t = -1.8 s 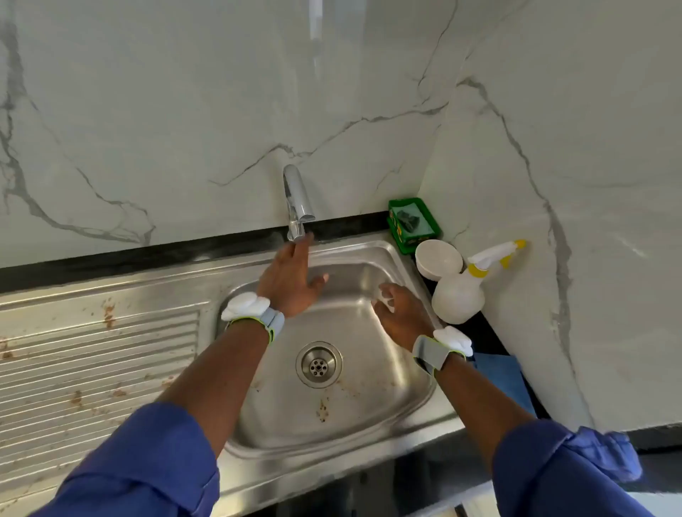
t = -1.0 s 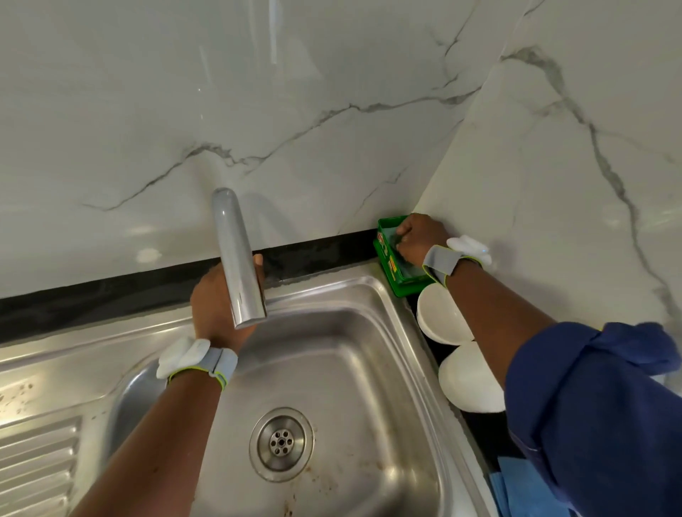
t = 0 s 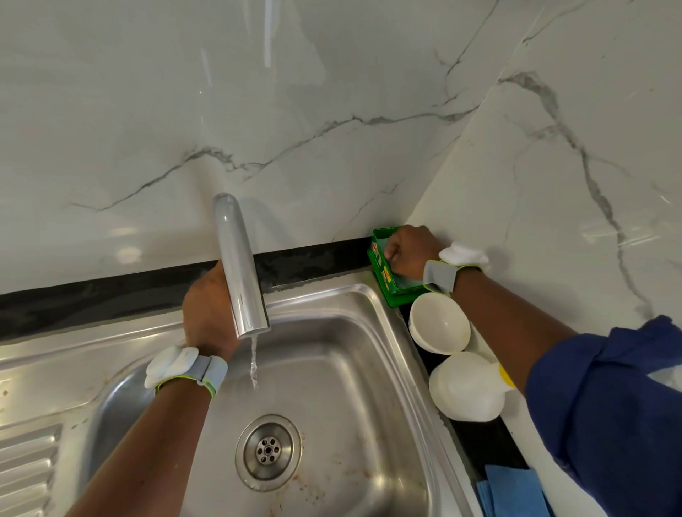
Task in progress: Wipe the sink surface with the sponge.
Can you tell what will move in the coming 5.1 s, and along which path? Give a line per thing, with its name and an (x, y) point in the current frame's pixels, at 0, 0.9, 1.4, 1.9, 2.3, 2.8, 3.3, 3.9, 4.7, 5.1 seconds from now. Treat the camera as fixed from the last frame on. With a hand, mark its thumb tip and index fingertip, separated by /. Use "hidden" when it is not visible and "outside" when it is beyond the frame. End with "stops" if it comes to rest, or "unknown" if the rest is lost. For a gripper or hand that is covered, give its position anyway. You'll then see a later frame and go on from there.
green scrub sponge: (392, 262) (406, 268) (394, 271) (239, 460) outside outside outside hidden hidden hidden
chrome faucet with lever handle: (239, 264) (245, 258) (239, 246) (247, 248) stops
left hand: (228, 286)/(231, 278) (249, 282)/(236, 282) (247, 296)/(235, 275) (124, 460)/(114, 443) outside outside outside outside outside outside
right hand: (402, 258)/(395, 259) (412, 265)/(405, 266) (408, 260)/(402, 252) (280, 387)/(285, 390) (130, 506)/outside outside outside unknown

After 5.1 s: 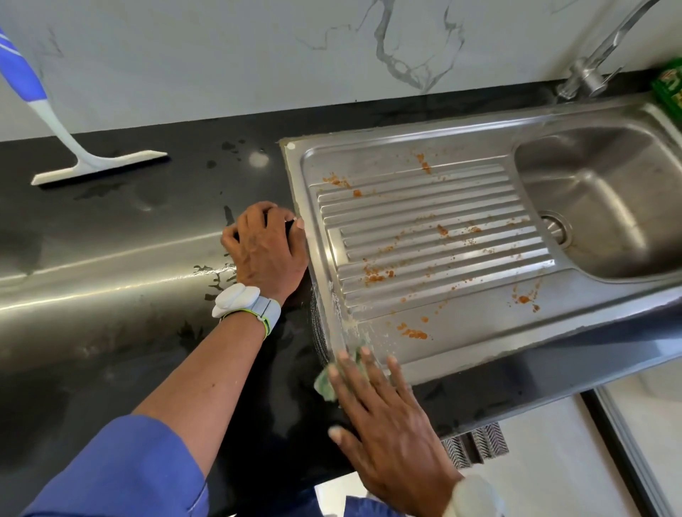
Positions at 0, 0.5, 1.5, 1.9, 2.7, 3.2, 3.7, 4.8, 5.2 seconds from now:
green scrub sponge: (329, 383) (309, 315) (315, 184) (314, 178) (305, 115) (326, 113) (335, 114) (406, 142) (403, 156)
left hand: (295, 226)/(290, 224) (275, 206)/(272, 208) (265, 174)/(255, 151) stops
right hand: (332, 417)/(335, 360) (318, 347)/(316, 298) (316, 195)/(310, 165) (320, 181)/(312, 165) (286, 148)/(287, 130) (313, 139)/(308, 117) (333, 137)/(333, 112) (373, 167)/(380, 145) (377, 180)/(392, 155)

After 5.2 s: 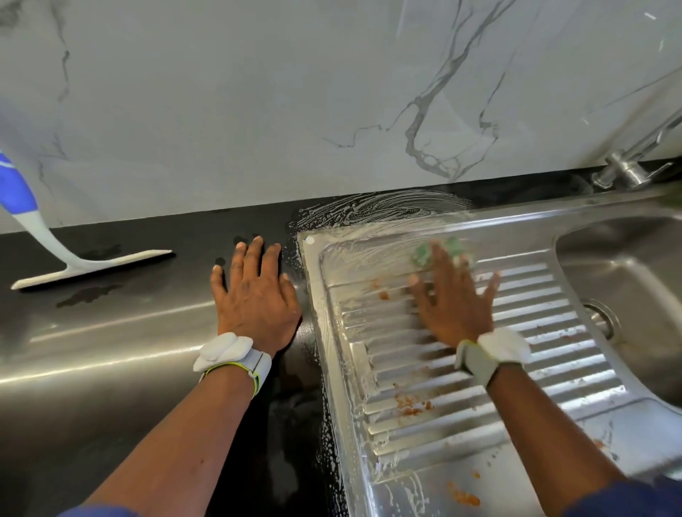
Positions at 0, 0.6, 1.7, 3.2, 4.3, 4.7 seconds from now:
green scrub sponge: (437, 253) (365, 284) (381, 309) (475, 321) (422, 403) (444, 409)
right hand: (408, 280)/(422, 248) (336, 325)/(348, 292) (389, 370)/(368, 337) (466, 360)/(461, 318) (401, 470)/(392, 417) (431, 474)/(421, 424)

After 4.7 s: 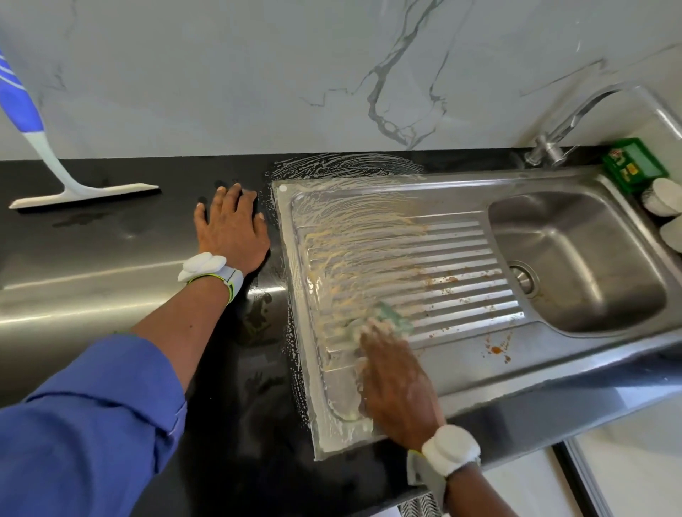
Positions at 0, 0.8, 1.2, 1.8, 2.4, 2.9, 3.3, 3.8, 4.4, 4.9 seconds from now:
green scrub sponge: (384, 321) (392, 338) (434, 345) (392, 344) (374, 391) (494, 390) (426, 282) (438, 328) (405, 312) (432, 357)
left hand: (257, 218)/(250, 197) (260, 272)/(254, 250) (257, 290)/(252, 269) (279, 372)/(258, 357) (288, 382)/(264, 368) (336, 406)/(299, 399) (393, 392)/(359, 394) stops
right hand: (369, 365)/(366, 334) (384, 384)/(378, 350) (412, 394)/(406, 356) (394, 410)/(364, 377) (409, 411)/(387, 411) (521, 408)/(497, 404) (445, 320)/(409, 303) (456, 315)/(434, 321) (419, 303)/(420, 305) (453, 348)/(436, 350)

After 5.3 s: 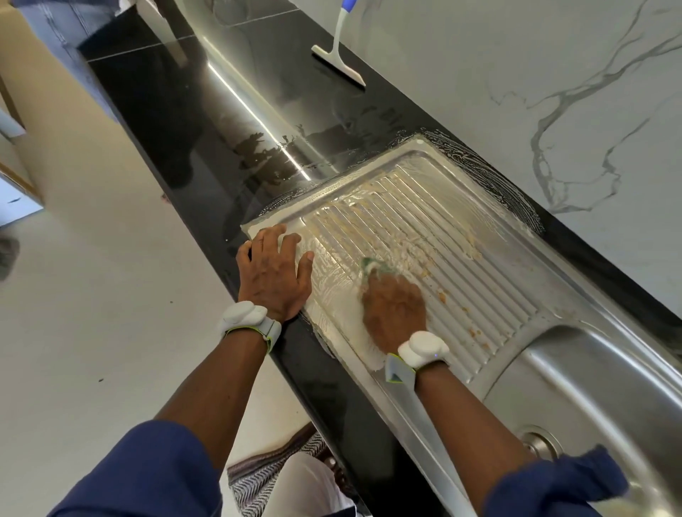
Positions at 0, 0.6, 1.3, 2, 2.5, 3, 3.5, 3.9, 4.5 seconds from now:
green scrub sponge: (375, 269) (361, 341) (401, 332) (438, 276) (421, 289) (449, 274) (470, 255) (469, 236) (532, 269)
right hand: (378, 296)/(381, 279) (356, 378)/(369, 346) (402, 362)/(412, 330) (430, 285)/(453, 266) (427, 288)/(433, 272) (455, 280)/(471, 265) (471, 270)/(483, 246) (470, 249)/(476, 225) (506, 283)/(515, 265)

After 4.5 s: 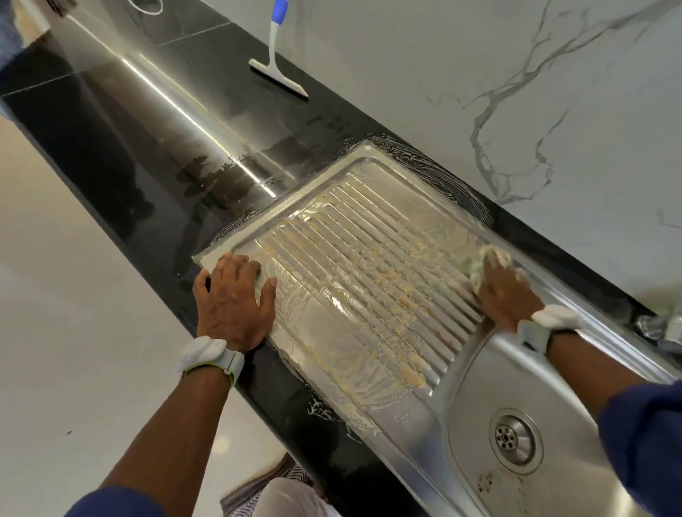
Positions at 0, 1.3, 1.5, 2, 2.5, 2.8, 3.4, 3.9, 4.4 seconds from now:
green scrub sponge: (486, 263) (434, 301) (398, 288) (472, 308) (449, 335) (478, 365) (393, 404) (443, 478) outside
left hand: (269, 280)/(256, 273) (268, 278)/(258, 276) (268, 279)/(257, 277) (270, 280)/(257, 277) (269, 278)/(255, 270) (269, 279)/(256, 271) (269, 281)/(257, 273) (277, 284)/(266, 273) (412, 420)/(419, 384)
right hand: (464, 280)/(471, 261) (436, 343)/(428, 307) (391, 336)/(389, 304) (441, 334)/(453, 308) (431, 350)/(440, 328) (459, 385)/(473, 358) (363, 467)/(378, 402) (401, 495)/(423, 463) outside

